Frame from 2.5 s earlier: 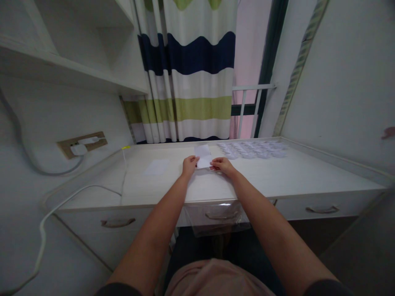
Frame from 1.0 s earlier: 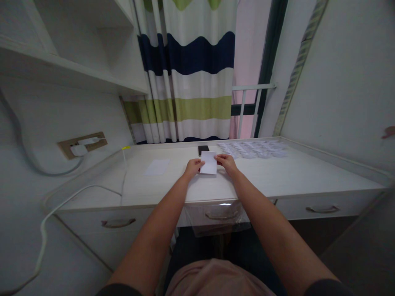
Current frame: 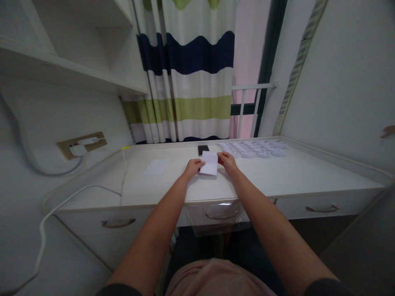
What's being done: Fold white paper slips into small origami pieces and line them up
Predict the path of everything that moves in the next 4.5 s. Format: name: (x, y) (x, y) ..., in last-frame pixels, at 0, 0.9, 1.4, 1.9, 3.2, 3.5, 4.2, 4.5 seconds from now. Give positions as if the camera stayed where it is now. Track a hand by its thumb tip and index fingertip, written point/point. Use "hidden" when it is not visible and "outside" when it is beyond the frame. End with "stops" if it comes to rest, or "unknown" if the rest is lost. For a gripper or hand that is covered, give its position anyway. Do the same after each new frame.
left hand: (207, 163)/(204, 165) (202, 161)/(204, 159) (207, 165)/(206, 157) (206, 162)/(205, 160) stops
right hand: (215, 154)/(217, 156) (212, 161)/(211, 159) (210, 161)/(211, 160) (209, 163)/(211, 163) (210, 161)/(211, 162) (211, 161)/(211, 162) (210, 163)/(210, 164) (210, 160)/(213, 163)

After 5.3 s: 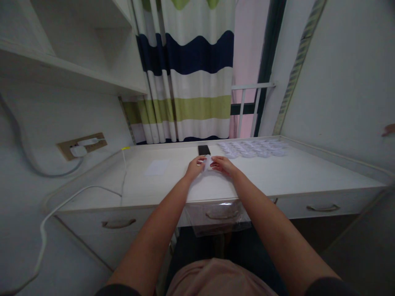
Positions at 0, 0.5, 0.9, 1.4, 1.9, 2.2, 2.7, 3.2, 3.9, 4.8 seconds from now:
white paper slip: (207, 163) (206, 161) (205, 163) (207, 163) (206, 168) (206, 168) (204, 167) (200, 168) (202, 166) (206, 164)
left hand: (206, 164)/(206, 159) (211, 162)/(208, 160) (207, 163)/(204, 158) (206, 161)/(204, 159) (205, 161)/(203, 162) (203, 160)/(202, 163) (202, 159)/(200, 162) (200, 158)/(198, 159) (200, 157)/(199, 158) (207, 165)/(205, 160)
right hand: (210, 158)/(211, 160) (210, 161)/(209, 160) (212, 164)/(211, 159) (211, 161)/(213, 159) (209, 164)/(209, 164) (208, 164)/(208, 164) (206, 162)/(206, 162) (205, 166)/(199, 163) (203, 164)/(201, 162) (208, 159)/(209, 161)

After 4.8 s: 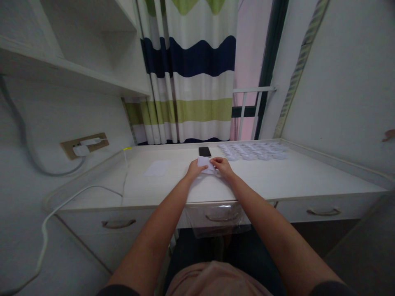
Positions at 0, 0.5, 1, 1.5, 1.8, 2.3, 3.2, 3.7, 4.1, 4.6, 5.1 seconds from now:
white paper slip: (207, 165) (209, 167) (206, 164) (204, 162) (202, 161) (201, 161) (209, 170) (210, 170) (209, 170) (210, 172) (210, 173)
left hand: (208, 167)/(206, 162) (209, 169)/(206, 161) (207, 166)/(203, 159) (204, 163)/(200, 157) (203, 162)/(199, 156) (203, 162)/(199, 156) (208, 163)/(209, 160) (210, 164)/(211, 162) (208, 161)/(209, 162) (211, 166)/(210, 168) (212, 167)/(209, 171)

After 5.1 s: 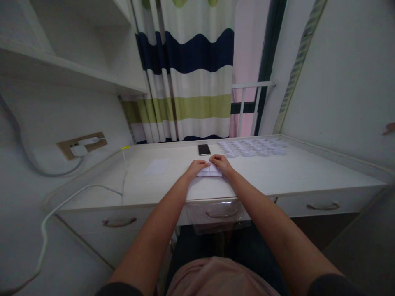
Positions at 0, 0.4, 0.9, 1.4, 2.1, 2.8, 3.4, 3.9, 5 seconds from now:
white paper slip: (209, 170) (210, 171) (210, 171) (211, 169) (212, 165) (211, 165) (204, 162) (204, 161) (208, 159)
left hand: (212, 164)/(208, 168) (213, 165)/(208, 169) (212, 165)/(208, 169) (211, 162)/(206, 169) (209, 158)/(209, 165) (208, 157)/(209, 165) (207, 161)/(205, 160) (204, 157)/(203, 158) (206, 157)/(207, 157)

